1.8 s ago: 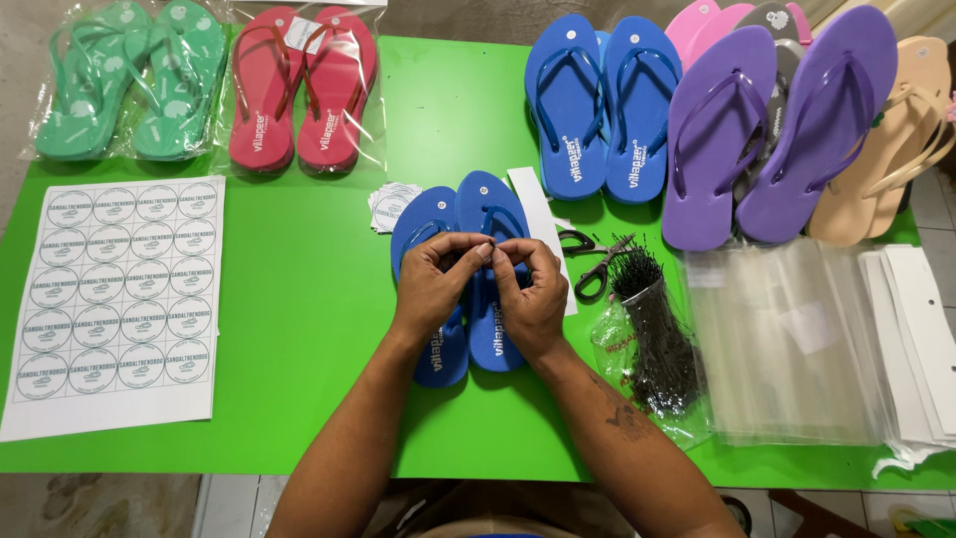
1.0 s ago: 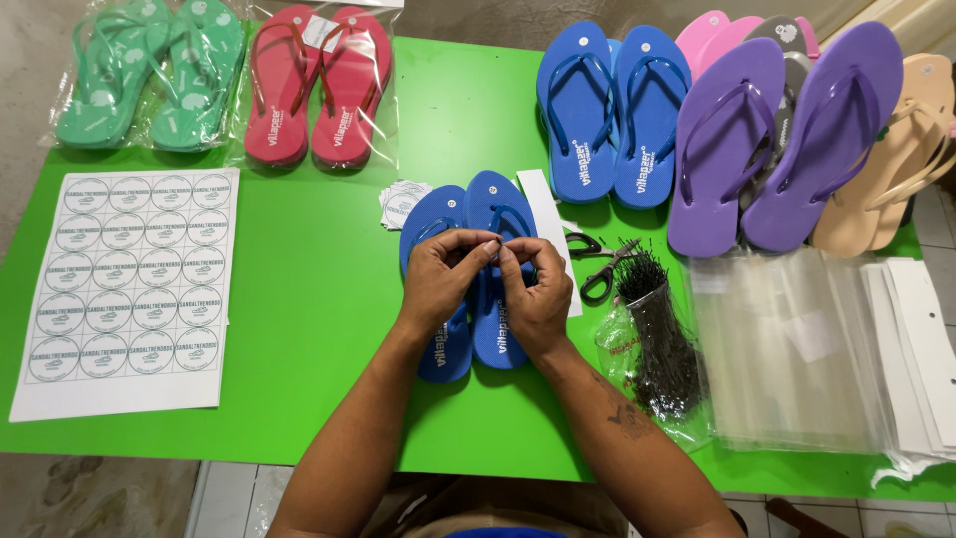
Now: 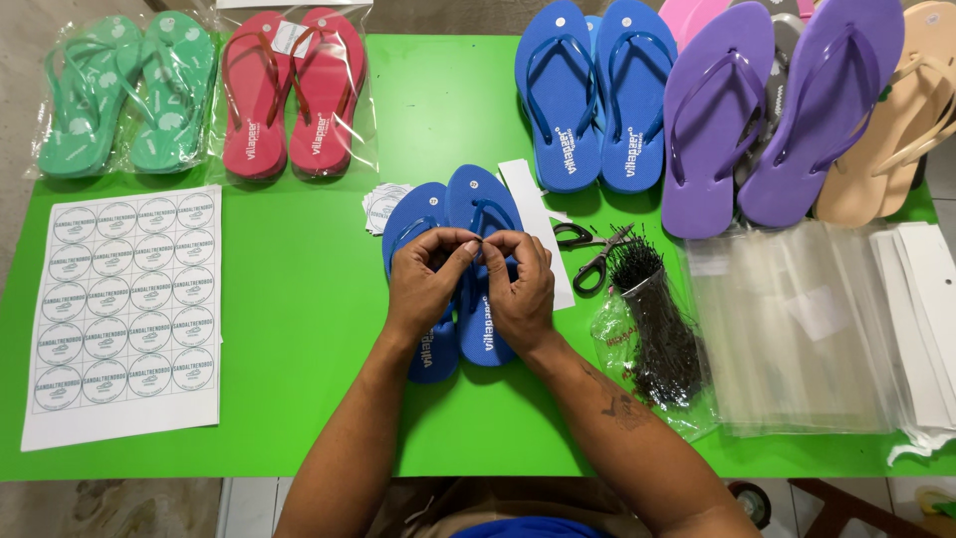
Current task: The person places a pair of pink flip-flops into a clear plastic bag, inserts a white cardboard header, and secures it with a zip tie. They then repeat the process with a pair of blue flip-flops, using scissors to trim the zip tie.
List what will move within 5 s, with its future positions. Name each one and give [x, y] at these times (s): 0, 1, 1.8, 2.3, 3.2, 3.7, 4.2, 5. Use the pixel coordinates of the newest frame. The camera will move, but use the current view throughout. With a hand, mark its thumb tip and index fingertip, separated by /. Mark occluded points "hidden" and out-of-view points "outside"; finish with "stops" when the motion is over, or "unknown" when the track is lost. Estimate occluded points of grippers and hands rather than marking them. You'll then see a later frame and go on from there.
blue flip-flop (left foot): [421, 266] [421, 266] [430, 284] [429, 277] [430, 256] stops
blue flip-flop (right foot): [484, 262] [484, 262] [498, 264] [493, 265] [498, 252] [512, 252] stops
thin black zip tie: [481, 241] [482, 246] [487, 281] [487, 281] [487, 281] hidden hidden hidden
left hand: [472, 246]/[476, 241] [473, 246]/[476, 244] [420, 248]/[396, 239] [414, 231]/[398, 232] [429, 233]/[408, 202] [524, 297]/[520, 267] [530, 294]/[522, 268] [644, 366]/[632, 299]
right hand: [484, 247]/[487, 246] [482, 254]/[490, 251] [524, 237]/[532, 218] [513, 236]/[521, 216] [517, 238]/[534, 207] [515, 255]/[518, 244] [619, 274]/[629, 263] [875, 239]/[829, 239]

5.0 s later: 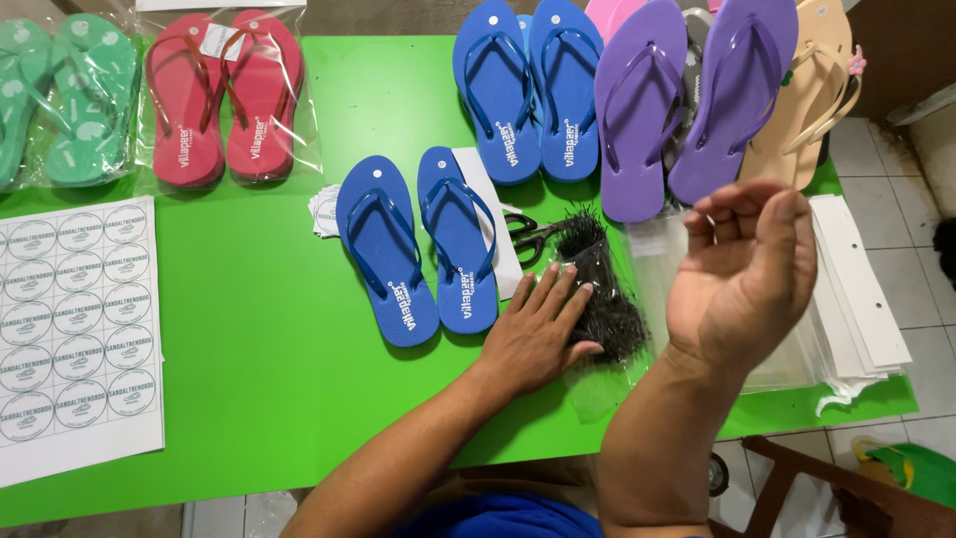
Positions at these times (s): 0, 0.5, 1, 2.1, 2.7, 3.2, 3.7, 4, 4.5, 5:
clear plastic bag with white header: [792, 332] [792, 332] [792, 332] [747, 295] [744, 299] [752, 297] [731, 308] [722, 307] [700, 311] [682, 310]
left hand: [599, 346]/[585, 281] [627, 365]/[639, 328] [630, 371]/[638, 341] [639, 377]/[687, 331] [657, 388]/[668, 328] [661, 385]/[677, 348] [635, 326]/[631, 305] [634, 327]/[632, 328] [632, 339]/[630, 330] [586, 315]/[596, 305]
right hand: [788, 204]/[751, 207] [659, 309]/[679, 301] [654, 335]/[687, 310] [697, 322]/[715, 337] [732, 321]/[724, 321] [763, 310]/[767, 320] [720, 335]/[708, 332] [774, 288]/[814, 290] [749, 290]/[791, 300] unknown

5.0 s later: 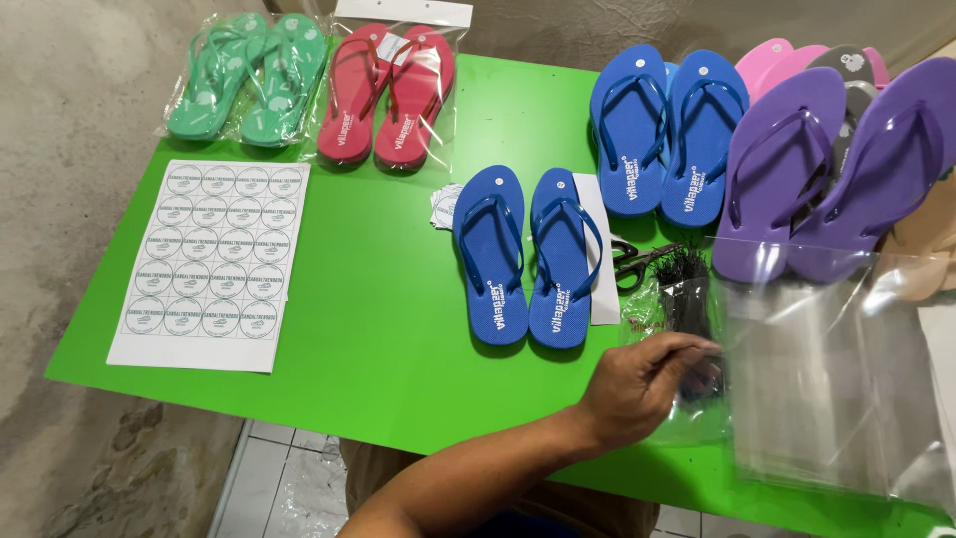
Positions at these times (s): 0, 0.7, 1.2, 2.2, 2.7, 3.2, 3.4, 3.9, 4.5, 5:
blue flip-flop (left foot): [491, 254] [491, 254] [491, 254] [491, 254] [491, 254] [491, 254] [491, 254] [498, 240] [498, 234] [485, 230]
blue flip-flop (right foot): [560, 259] [560, 259] [560, 259] [560, 259] [560, 259] [560, 259] [560, 259] [560, 259] [563, 239] [566, 244]
clear plastic bag with white header: [836, 366] [436, 288] [378, 290] [401, 292] [406, 291] [399, 289] stops
white paper strip: [599, 248] [599, 248] [599, 248] [595, 221] [602, 220] [605, 219] [609, 217] [625, 224] [625, 215] [640, 209]
left hand: [694, 360]/[705, 352] [291, 261]/[282, 279] [428, 299]/[422, 254] [502, 346]/[478, 301] [524, 378]/[515, 347] [539, 383]/[464, 330] [521, 359]/[467, 316] [526, 332]/[491, 304] [523, 303]/[510, 289] [496, 292]/[491, 283]

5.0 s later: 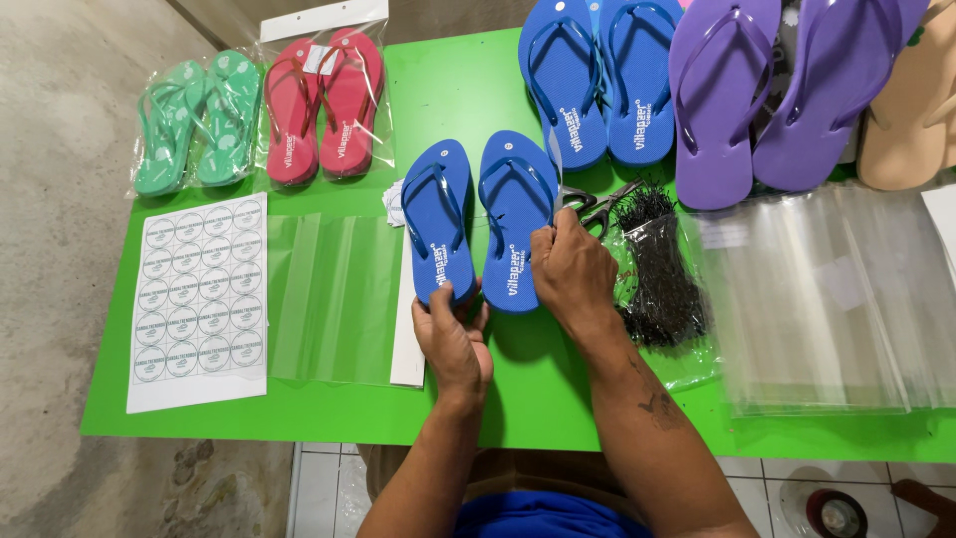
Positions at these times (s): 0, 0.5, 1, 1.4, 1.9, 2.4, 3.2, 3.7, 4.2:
blue flip-flop (left foot): [439, 223] [449, 233] [439, 233] [412, 230] [423, 253] [434, 251] [485, 291] [514, 289] [595, 235]
blue flip-flop (right foot): [517, 220] [516, 221] [505, 216] [489, 214] [524, 257] [526, 258] [554, 338] [568, 359] [612, 325]
thin black zip tie: hidden [492, 227] [492, 227] [472, 231] hidden hidden hidden hidden hidden
white paper strip: [557, 172] [563, 169] [542, 174] [517, 194] stops
left hand: [445, 285]/[443, 276] [474, 282]/[470, 274] [483, 290]/[463, 273] [460, 304]/[434, 281] [455, 343]/[432, 310] [462, 341]/[442, 308] [469, 386]/[461, 357] [473, 393]/[469, 349] [434, 302]/[374, 266]
right hand: [544, 226]/[555, 237] [543, 226]/[553, 236] [535, 223]/[550, 237] [558, 198]/[557, 200] [568, 203]/[547, 216] [569, 202]/[549, 218] [567, 228]/[562, 232] [595, 260]/[572, 253] [684, 234]/[664, 228]

